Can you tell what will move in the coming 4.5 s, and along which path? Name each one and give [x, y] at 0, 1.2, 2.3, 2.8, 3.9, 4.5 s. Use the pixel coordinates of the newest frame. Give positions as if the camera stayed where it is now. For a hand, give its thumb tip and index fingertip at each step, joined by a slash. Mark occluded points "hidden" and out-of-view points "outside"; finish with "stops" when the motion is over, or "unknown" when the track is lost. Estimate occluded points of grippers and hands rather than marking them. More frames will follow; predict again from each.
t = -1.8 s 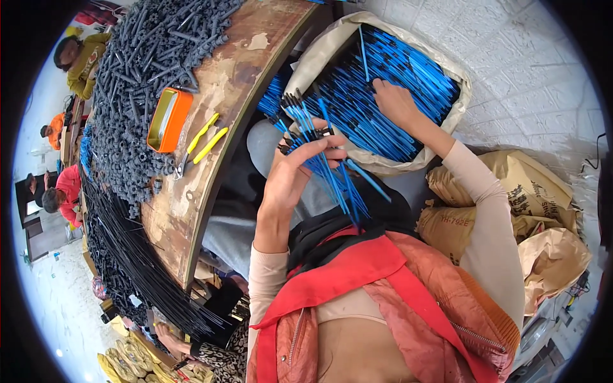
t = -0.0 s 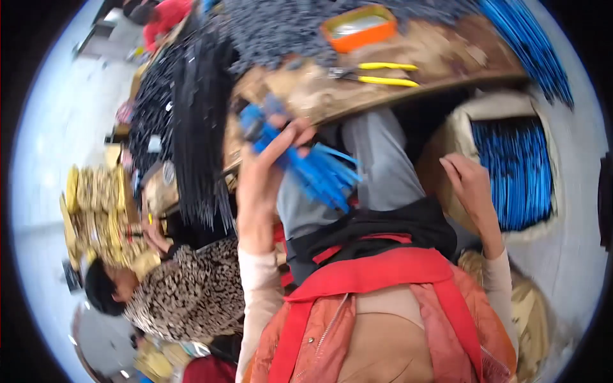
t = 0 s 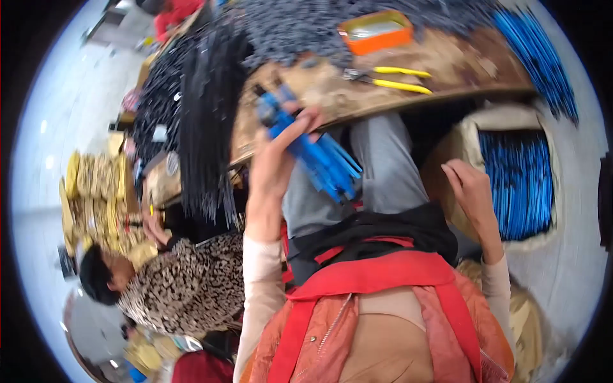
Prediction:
bundle of blue umbrella ribs: [308, 148] [273, 135] [299, 146] [275, 177] [322, 162] [322, 146]
few loose blue umbrella ribs: hidden hidden [574, 222] [302, 124] hidden hidden
left hand: [301, 122]/[297, 109] [250, 96]/[259, 87] [264, 107]/[270, 99] [262, 156]/[267, 144] [328, 157]/[324, 143] [330, 134]/[332, 118]
right hand: [450, 171]/[452, 168] [490, 183]/[495, 183] [579, 160]/[573, 152] [284, 99]/[280, 104] [353, 163]/[348, 155] [383, 32]/[380, 28]

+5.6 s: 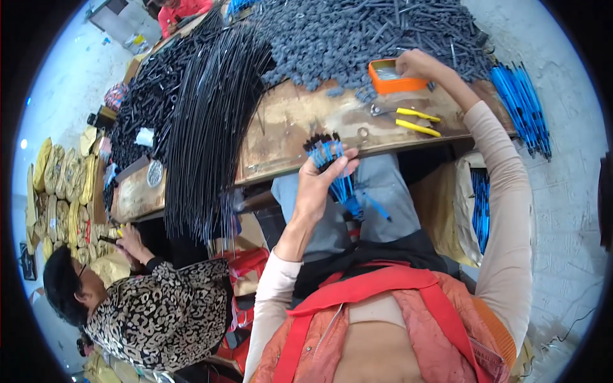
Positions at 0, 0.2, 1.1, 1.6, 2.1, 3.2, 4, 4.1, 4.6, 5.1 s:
bundle of blue umbrella ribs: [339, 177] [333, 179] [333, 176] [352, 234] stops
left hand: [343, 160]/[343, 149] [346, 165]/[347, 153] [345, 164]/[346, 150] [356, 214]/[363, 207] [357, 213]/[364, 206] [359, 217]/[366, 212] unknown
right hand: [402, 78]/[403, 73] [404, 76]/[403, 74] [384, 86]/[377, 79] [373, 201]/[357, 190] [371, 204]/[357, 192] [375, 201]/[358, 194] [376, 206]/[358, 196] [379, 205]/[360, 195] [375, 206]/[358, 196] [376, 204]/[353, 195]

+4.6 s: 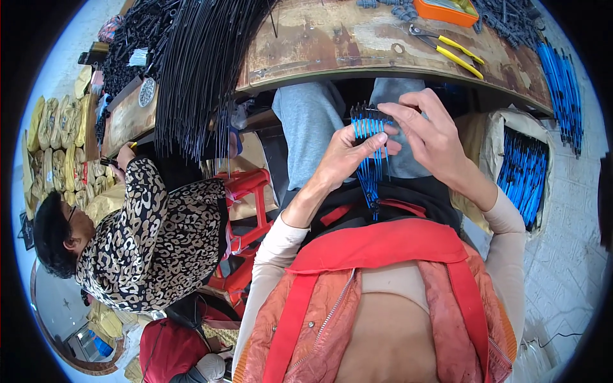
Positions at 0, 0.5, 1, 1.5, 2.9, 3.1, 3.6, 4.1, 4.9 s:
bundle of blue umbrella ribs: [370, 158] [372, 158] [371, 160] [372, 160] [372, 93] [372, 95] [367, 112] [363, 92] [361, 96]
thin metal wire: [379, 118] [378, 109] [378, 116] [378, 112] [364, 61] [365, 64] [352, 85] [358, 61] [355, 63]
thin metal wire: hidden hidden hidden hidden hidden hidden [438, 7] [389, 29] [371, 30]
left hand: [384, 138]/[393, 132] [388, 136]/[397, 132] [388, 140]/[397, 135] [390, 138]/[400, 133] [383, 82]/[390, 74] [388, 82]/[396, 76] [379, 84]/[386, 76] [374, 75]/[383, 67] [371, 77]/[379, 70]
right hand: [404, 124]/[388, 105] [407, 121]/[382, 102] [407, 135]/[382, 108] [406, 126]/[381, 105] [444, 13]/[442, 9] [441, 7]/[439, 4] [446, 12]/[443, 9] [419, 41]/[404, 23] [411, 52]/[383, 26]

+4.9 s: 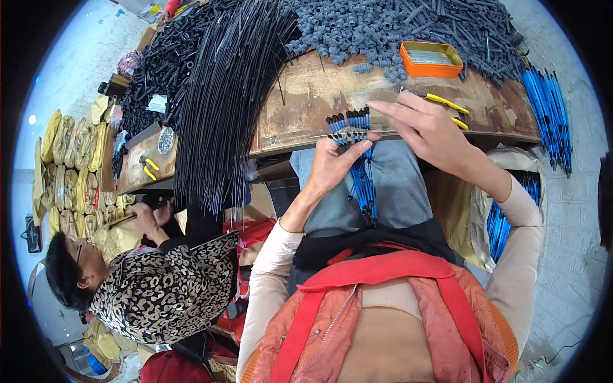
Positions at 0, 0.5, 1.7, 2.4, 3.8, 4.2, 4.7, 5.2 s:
thin metal wire: [365, 107] [362, 106] [346, 123] [338, 126] [342, 114] [353, 125] [353, 129] [354, 111]
right hand: [399, 124]/[375, 104] [396, 114]/[372, 100] [388, 109]/[371, 98] [389, 114]/[367, 99] [383, 119]/[362, 99] [417, 107]/[403, 93] [419, 112]/[404, 98] [403, 86]/[391, 75]

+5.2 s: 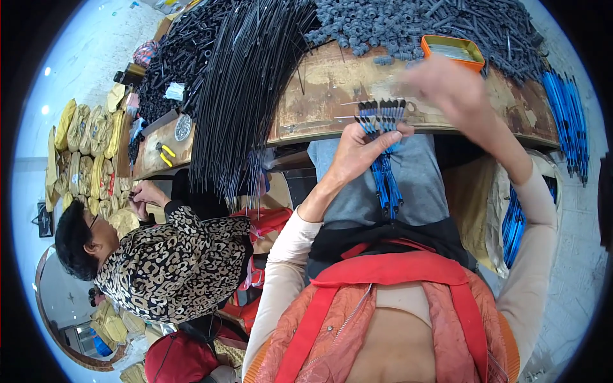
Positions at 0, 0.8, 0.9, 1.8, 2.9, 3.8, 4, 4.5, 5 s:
bundle of blue umbrella ribs: [384, 155] [373, 205] [374, 217] [378, 168] [372, 131] [376, 154] [375, 150] stops
thin metal wire: [376, 120] [349, 204] [345, 223] [390, 152] [371, 86] [367, 151] [362, 151] [358, 154] [378, 156]
thin metal wire: [375, 103] [365, 146] [378, 164] hidden [370, 74] [360, 136] [361, 139] [362, 141] [375, 143]
left hand: [397, 136]/[405, 128] [388, 199]/[397, 181] [386, 213]/[395, 201] [395, 157]/[399, 144] [346, 132]/[345, 114] [377, 145]/[382, 116] [378, 148]/[382, 122] [376, 147]/[381, 118] [380, 147]/[383, 117]
right hand: [426, 80]/[414, 68] [402, 150]/[364, 161] [398, 153]/[364, 166] [412, 144]/[389, 145] [361, 102]/[352, 104] [364, 160]/[351, 139] [404, 142]/[395, 89] [455, 55]/[452, 51] [401, 99]/[389, 90]

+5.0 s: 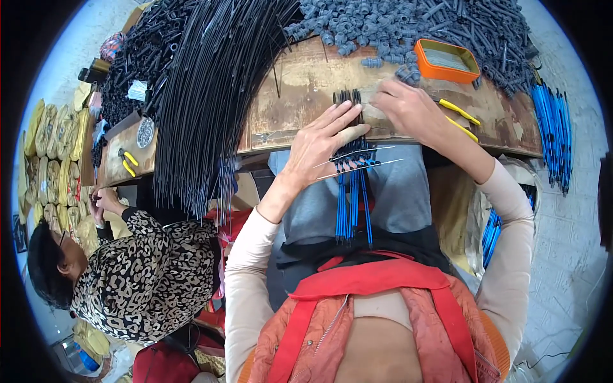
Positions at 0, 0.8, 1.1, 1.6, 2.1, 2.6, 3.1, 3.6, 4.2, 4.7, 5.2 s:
thin metal wire: [359, 169] [364, 174] [365, 171] [369, 166] [374, 165] [376, 163] [377, 162] [375, 158] [375, 156] [374, 157] [373, 148]
thin metal wire: [356, 154] [360, 159] [359, 158] [361, 154] [366, 153] [368, 150] [367, 148] [367, 146] [369, 145] [366, 145] [363, 138]
thin metal wire: [368, 101] [363, 94] [364, 93] [358, 92] [355, 92] [354, 92] [354, 91] [352, 90] [360, 89] [355, 90] hidden
left hand: [362, 158]/[367, 126] [363, 160]/[368, 127] [362, 157]/[369, 127] [362, 159]/[372, 122] [357, 163]/[377, 121] [360, 163]/[375, 121] [356, 160]/[377, 120] [361, 159]/[375, 119] [363, 160]/[377, 121] [363, 160]/[380, 123] [355, 152]/[367, 120]
right hand: [387, 106]/[375, 95] [383, 104]/[369, 90] [385, 101]/[367, 87] [377, 98]/[361, 86] [372, 97]/[361, 88] [370, 98]/[361, 89] [371, 99]/[362, 90] [367, 100]/[359, 89] [391, 97]/[386, 89] [380, 99]/[374, 89] [344, 172]/[332, 134]

